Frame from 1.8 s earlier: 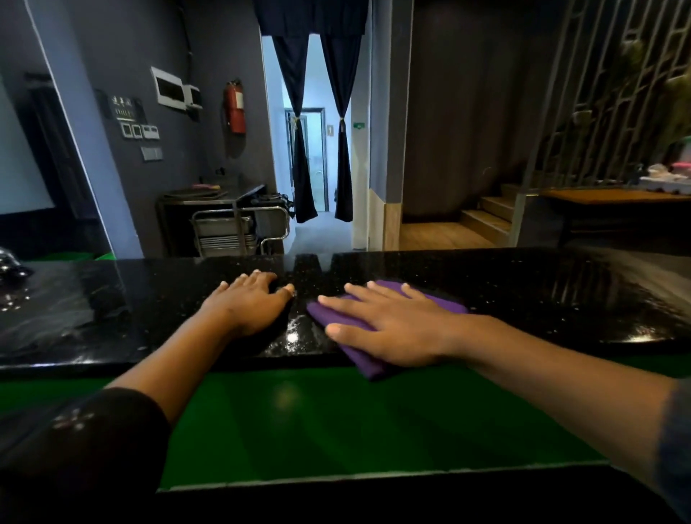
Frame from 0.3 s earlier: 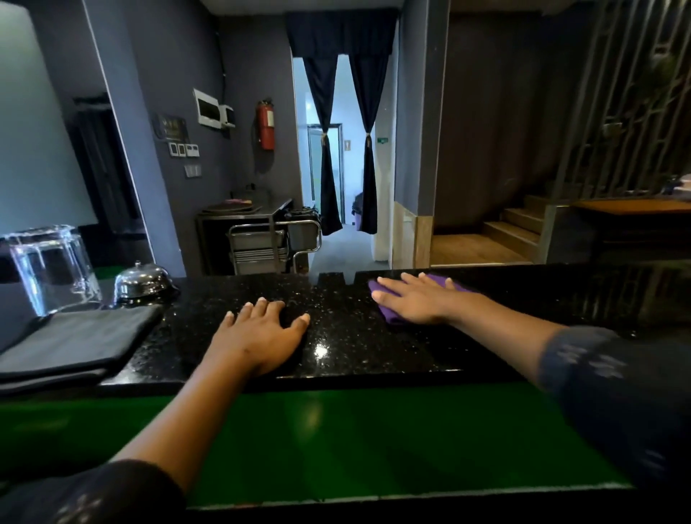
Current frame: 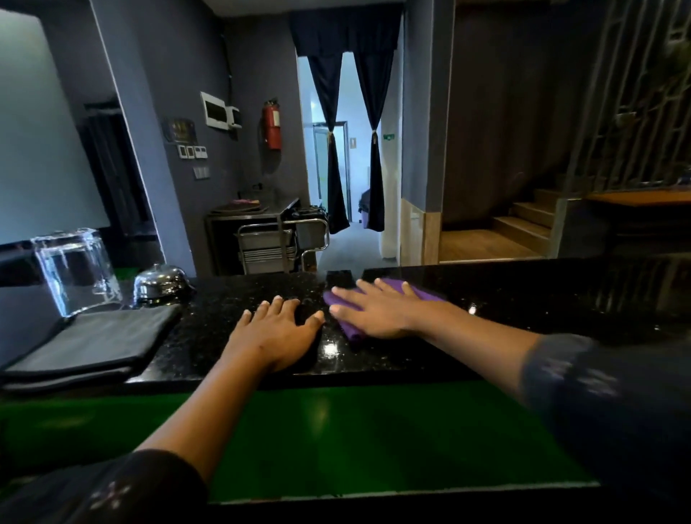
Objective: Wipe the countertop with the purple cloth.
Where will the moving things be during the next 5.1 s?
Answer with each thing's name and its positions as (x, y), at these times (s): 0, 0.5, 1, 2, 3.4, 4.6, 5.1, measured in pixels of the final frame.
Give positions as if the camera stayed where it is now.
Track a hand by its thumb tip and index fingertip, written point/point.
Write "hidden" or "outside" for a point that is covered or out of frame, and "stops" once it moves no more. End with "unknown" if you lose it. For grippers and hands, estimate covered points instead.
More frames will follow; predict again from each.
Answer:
purple cloth: (378, 305) (376, 309) (340, 295) (254, 296) (248, 313) (268, 308) (226, 364)
left hand: (321, 313)/(298, 297) (307, 298)/(291, 287) (396, 286)/(378, 270) (306, 291)/(294, 276) (314, 304)/(302, 288) (327, 304)/(321, 284) (254, 421)/(274, 332)
right hand: (329, 309)/(333, 289) (328, 297)/(334, 284) (413, 285)/(409, 281) (353, 302)/(358, 286) (354, 299)/(360, 285) (351, 297)/(358, 285) (346, 307)/(350, 323)

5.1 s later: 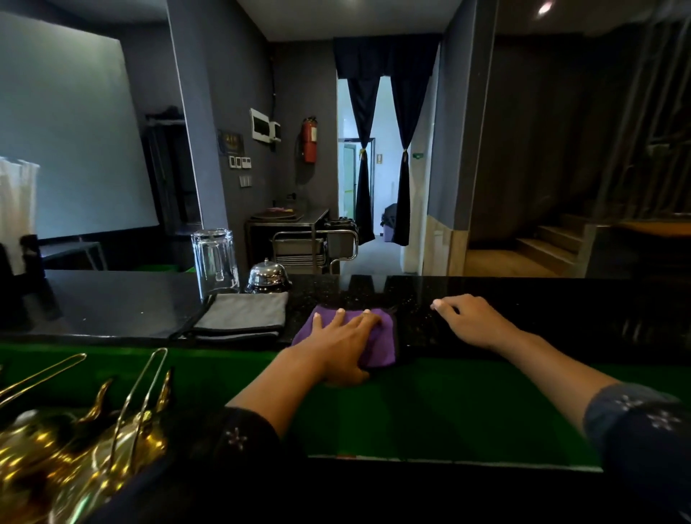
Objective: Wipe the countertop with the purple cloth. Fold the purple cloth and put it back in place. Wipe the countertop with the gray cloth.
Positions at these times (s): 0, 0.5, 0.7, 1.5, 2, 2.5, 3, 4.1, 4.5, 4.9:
purple cloth: (348, 335) (371, 313) (369, 353) outside outside outside outside outside stops
gray cloth with black trim: (241, 314) (241, 314) (241, 314) (241, 314) (241, 314) (241, 314) (241, 314) (246, 313) (278, 315) (353, 353)
left hand: (373, 376)/(380, 315) (375, 281)/(386, 287) (384, 295)/(402, 298) outside outside outside outside (243, 347)/(244, 314) (254, 330)/(262, 317) (356, 313)/(358, 284)
right hand: (434, 301)/(431, 315) (406, 348)/(408, 293) (426, 358)/(416, 335) outside outside outside outside (263, 349)/(262, 316) (297, 316)/(285, 311) (345, 282)/(379, 268)

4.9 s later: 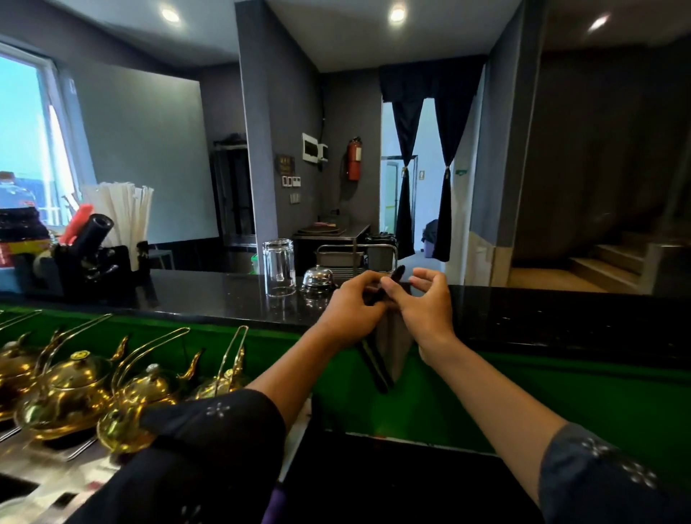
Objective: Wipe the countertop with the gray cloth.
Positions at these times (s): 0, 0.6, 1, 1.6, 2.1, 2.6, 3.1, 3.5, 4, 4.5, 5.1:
gray cloth with black trim: (387, 335) (420, 324) (412, 314) (411, 313) (409, 311) (398, 335) (388, 322) (386, 298) (401, 300) (398, 323) (460, 311)
left hand: (389, 301)/(391, 281) (416, 281)/(405, 282) (354, 266)/(349, 267) (346, 288)/(341, 284) (316, 300)/(318, 297) (315, 300)/(314, 300) (324, 300)/(321, 291) stops
right hand: (382, 278)/(408, 270) (428, 286)/(428, 274) (464, 273)/(464, 264) (472, 295)/(472, 290) (371, 309)/(359, 299) (360, 310)/(374, 302) (353, 298)/(359, 289) (362, 279)/(370, 275) (376, 283)/(387, 278) (369, 298)/(381, 289) (428, 293)/(441, 287)

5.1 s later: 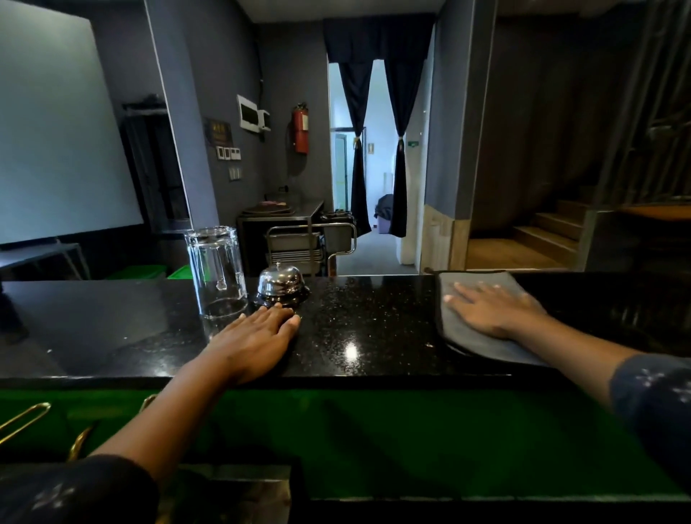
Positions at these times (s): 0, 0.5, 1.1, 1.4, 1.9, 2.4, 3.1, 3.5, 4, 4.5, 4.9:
gray cloth with black trim: (492, 317) (416, 354) (481, 370) (423, 311) (514, 295) (581, 340) (490, 351) (449, 357) (512, 363) (392, 314) (381, 347)
left hand: (298, 317)/(294, 303) (293, 319)/(286, 305) (317, 321)/(308, 308) (363, 308)/(355, 294) (361, 309)/(353, 292) (362, 309)/(351, 293) (363, 309)/(352, 293) (362, 309)/(352, 294) (338, 313)/(320, 302) (309, 319)/(295, 305) (310, 308)/(299, 300)
right hand: (444, 294)/(455, 282) (366, 330)/(369, 306) (423, 330)/(426, 306) (382, 301)/(393, 283) (476, 275)/(483, 269) (521, 309)/(511, 292) (432, 318)/(423, 297) (401, 328)/(394, 304) (456, 332)/(447, 306) (353, 297)/(366, 281) (332, 327)/(335, 304)

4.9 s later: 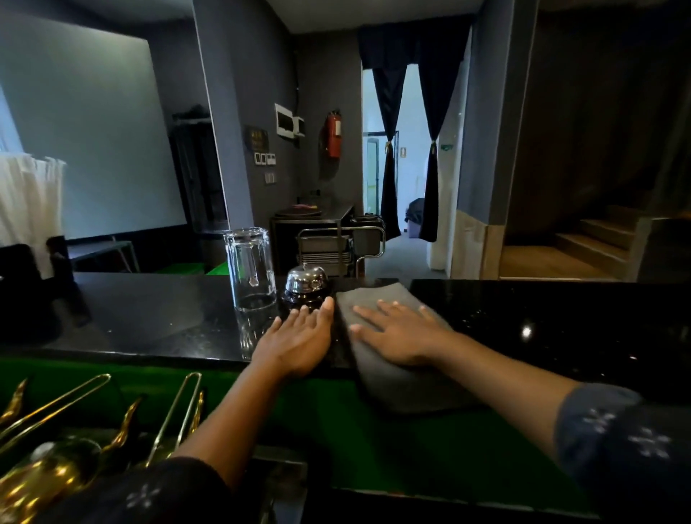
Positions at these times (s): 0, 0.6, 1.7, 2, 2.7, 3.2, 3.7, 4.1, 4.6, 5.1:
gray cloth with black trim: (399, 346) (508, 348) (473, 307) (567, 304) (571, 323) (658, 362) (664, 370) (573, 313) (681, 308) outside
left hand: (332, 305)/(323, 297) (342, 318)/(321, 306) (442, 310)/(418, 295) (445, 310)/(418, 294) (447, 310)/(419, 294) (447, 312)/(419, 295) (526, 313)/(487, 295) (528, 317)/(495, 298) stops
right hand: (353, 323)/(357, 302) (460, 326)/(455, 304) (446, 286)/(448, 275) (530, 281)/(535, 274) (521, 302)/(523, 287) (608, 341)/(588, 315) (601, 333)/(581, 310) (540, 299)/(528, 285) (634, 283)/(632, 276) (656, 343)/(611, 317)

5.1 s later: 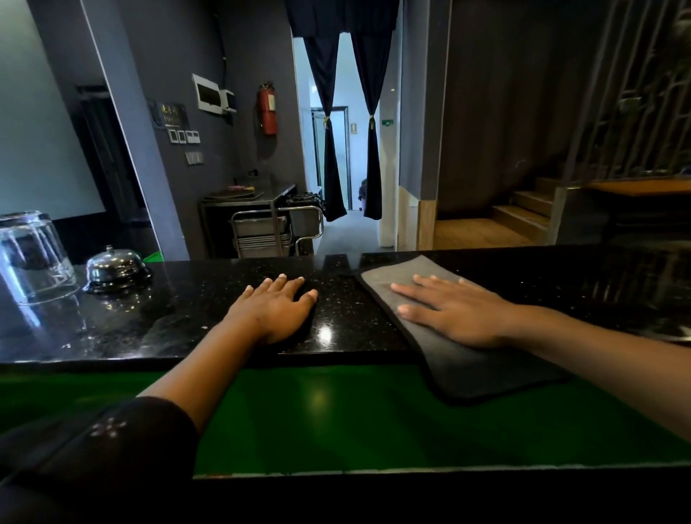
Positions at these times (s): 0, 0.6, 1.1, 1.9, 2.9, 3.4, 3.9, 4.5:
gray cloth with black trim: (456, 326) (428, 320) (484, 353) (527, 325) (492, 274) (495, 286) (507, 293) (524, 290)
left hand: (314, 292)/(301, 274) (313, 291)/(300, 275) (312, 291)/(299, 274) (312, 293)/(302, 277) (410, 283)/(397, 269) stops
right hand: (399, 307)/(389, 284) (379, 292)/(386, 274) (437, 323)/(438, 296) (473, 292)/(467, 272) (459, 253)/(456, 245) (458, 270)/(452, 255) (463, 281)/(461, 263) (475, 269)/(484, 255)

